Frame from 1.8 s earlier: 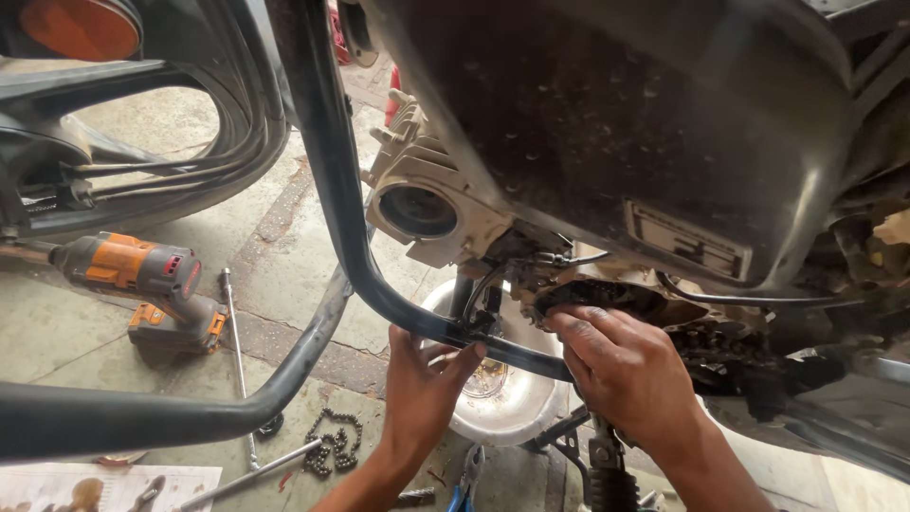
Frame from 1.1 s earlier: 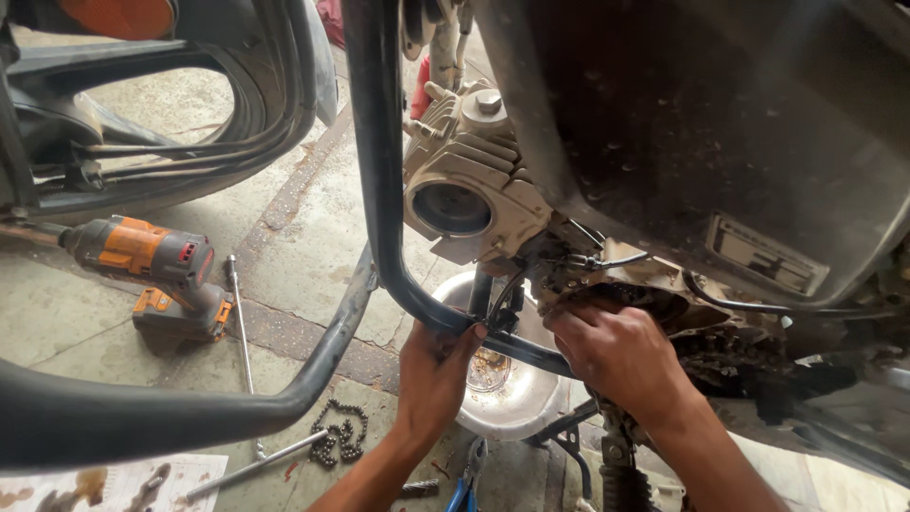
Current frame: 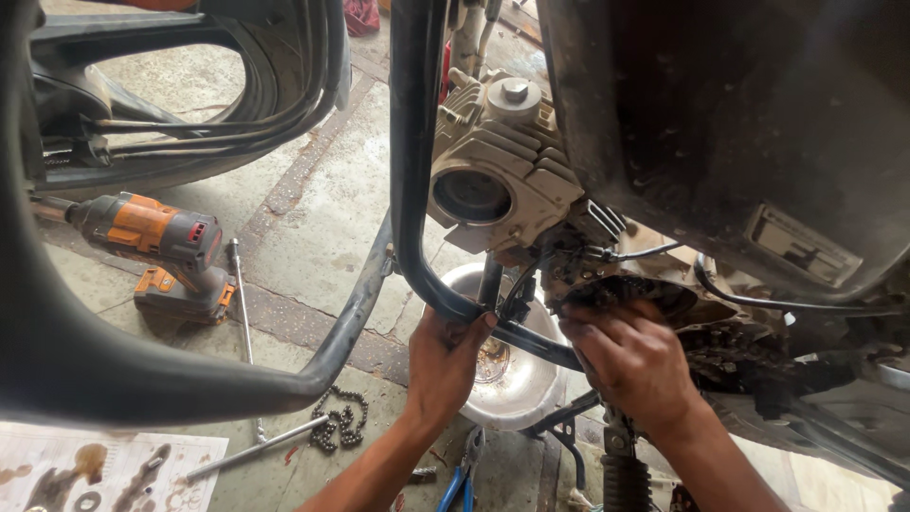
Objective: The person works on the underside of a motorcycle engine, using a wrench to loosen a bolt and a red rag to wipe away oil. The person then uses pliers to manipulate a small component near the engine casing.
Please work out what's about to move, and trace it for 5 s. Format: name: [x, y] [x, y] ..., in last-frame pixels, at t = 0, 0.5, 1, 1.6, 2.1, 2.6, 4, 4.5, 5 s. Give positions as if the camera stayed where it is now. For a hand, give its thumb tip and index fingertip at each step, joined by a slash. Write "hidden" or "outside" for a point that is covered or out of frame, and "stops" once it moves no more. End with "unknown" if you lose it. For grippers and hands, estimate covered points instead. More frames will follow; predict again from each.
small flat metal scraper blade: hidden hidden [544, 400] [513, 324] [528, 322] [532, 322] [525, 317] [518, 296] [530, 310]
left hand: [490, 318]/[478, 304] [493, 316]/[480, 300] [534, 388]/[543, 391] [533, 334]/[525, 295] [474, 339]/[432, 296] [457, 333]/[427, 306] [453, 328]/[427, 302] [453, 326]/[431, 300] [454, 328]/[433, 297]
right hand: [572, 327]/[572, 331] [568, 335]/[565, 332] [555, 409]/[559, 398] [512, 358]/[516, 358] [530, 338]/[528, 348] [534, 331]/[524, 354] [526, 327]/[523, 339] [521, 311]/[516, 311] [532, 322]/[525, 332]

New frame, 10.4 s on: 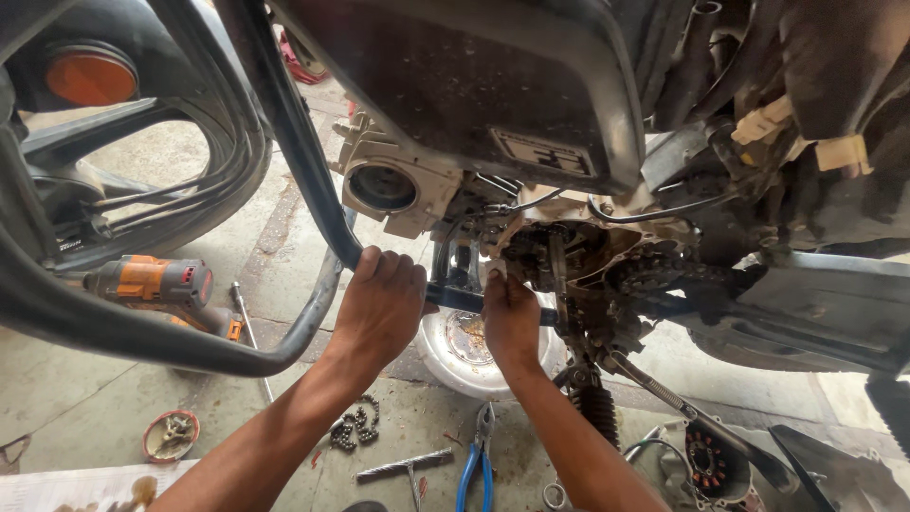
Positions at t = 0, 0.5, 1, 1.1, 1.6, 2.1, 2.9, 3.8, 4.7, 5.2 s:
right hand: [496, 275]/[487, 296] [500, 291]/[499, 305] [506, 283]/[503, 293] [506, 283]/[502, 290] [507, 279]/[503, 285] [500, 275]/[497, 281] [501, 275]/[503, 268] [492, 272]/[482, 276] [499, 274]/[493, 293] [491, 269]/[480, 292]

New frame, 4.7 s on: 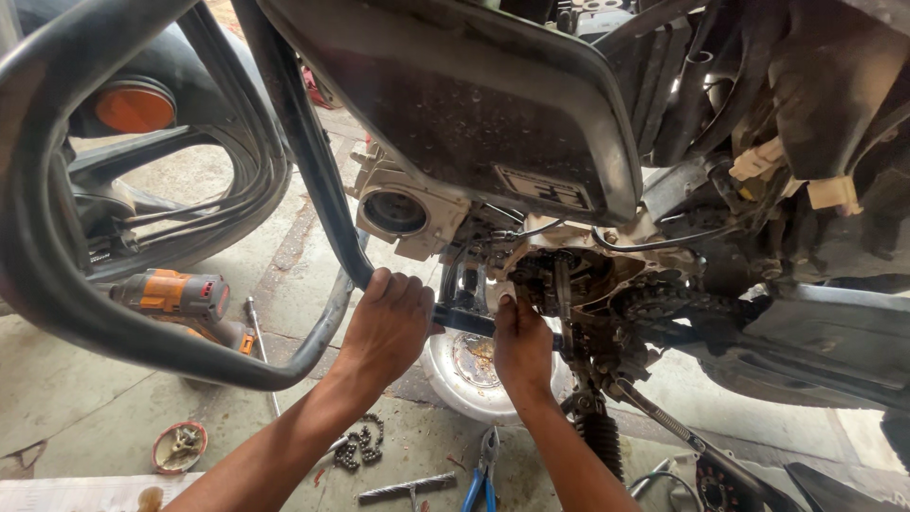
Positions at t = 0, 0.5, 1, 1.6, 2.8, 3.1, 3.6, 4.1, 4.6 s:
right hand: [506, 299]/[500, 317] [499, 294]/[488, 315] [500, 290]/[490, 318] [505, 298]/[496, 313] [511, 303]/[511, 303] [512, 306]/[512, 308] [504, 301]/[500, 306] [504, 298]/[506, 302] [489, 302]/[495, 306]

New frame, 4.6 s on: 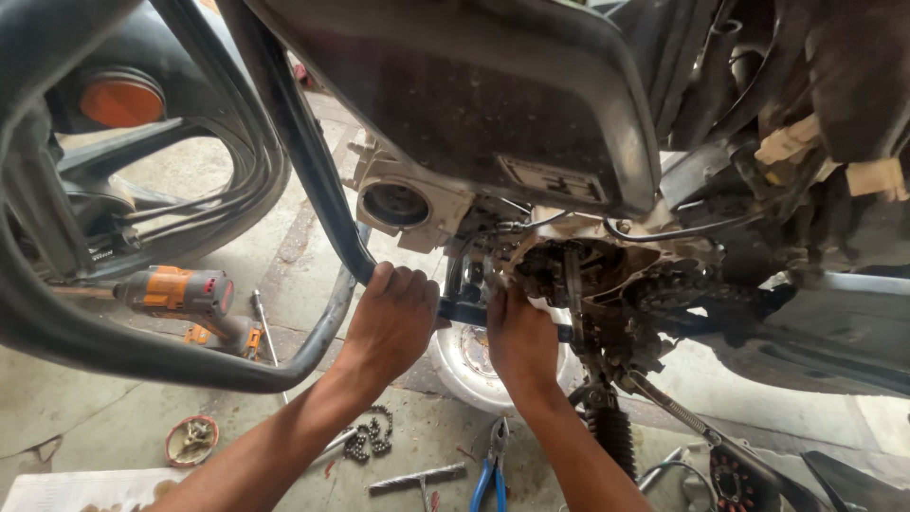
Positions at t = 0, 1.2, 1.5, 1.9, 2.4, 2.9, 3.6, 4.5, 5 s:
small flat metal scraper blade: [496, 282] [508, 292] [514, 285] [509, 313] [538, 376] [564, 411] [489, 320] [470, 305] [478, 294]
left hand: [441, 312]/[417, 299] [435, 310]/[419, 298] [443, 313]/[420, 296] [446, 313]/[419, 298] [506, 382]/[515, 343] [526, 395]/[527, 385] [495, 314]/[503, 290] [472, 304]/[482, 281] [491, 302]/[496, 287]
right hand: [498, 293]/[503, 296] [513, 302]/[514, 302] [518, 294]/[520, 275] [516, 321]/[525, 328] [547, 404]/[546, 386] [563, 420]/[558, 400] [548, 442]/[542, 396] [519, 460]/[508, 419] [526, 453]/[511, 406]

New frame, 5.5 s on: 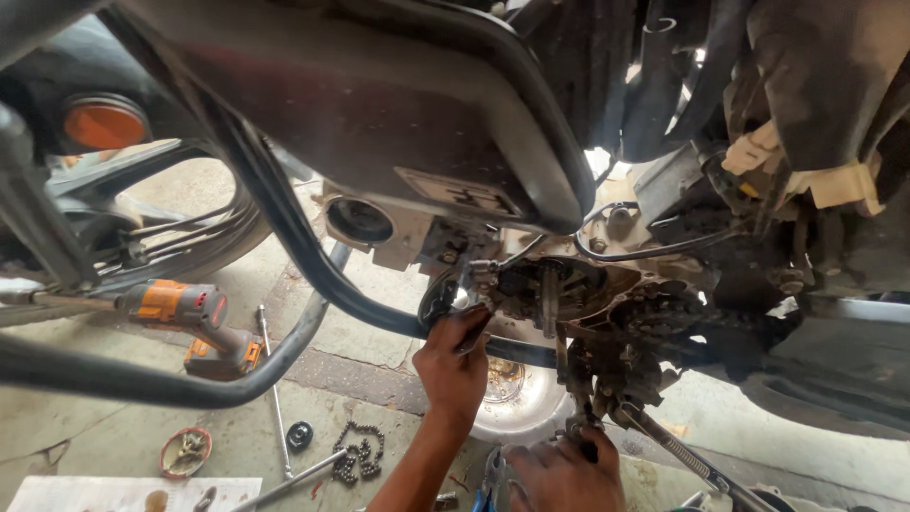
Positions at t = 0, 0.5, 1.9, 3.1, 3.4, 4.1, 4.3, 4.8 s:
small flat metal scraper blade: [473, 331] [463, 333] [470, 331] [459, 338] [441, 337] [437, 337] [441, 339] [452, 328]
left hand: [475, 331]/[481, 310] [466, 325]/[471, 311] [475, 331]/[481, 312] [480, 337]/[472, 323] [455, 342]/[452, 324] [437, 345]/[434, 330] [426, 343]/[440, 349] [433, 346]/[434, 332]
right hand: [524, 498]/[513, 451] [515, 511]/[508, 469] [513, 501]/[500, 462] [515, 495]/[507, 446] [518, 494]/[503, 446] [499, 488]/[492, 442] [499, 483]/[492, 435] [501, 469]/[498, 430]

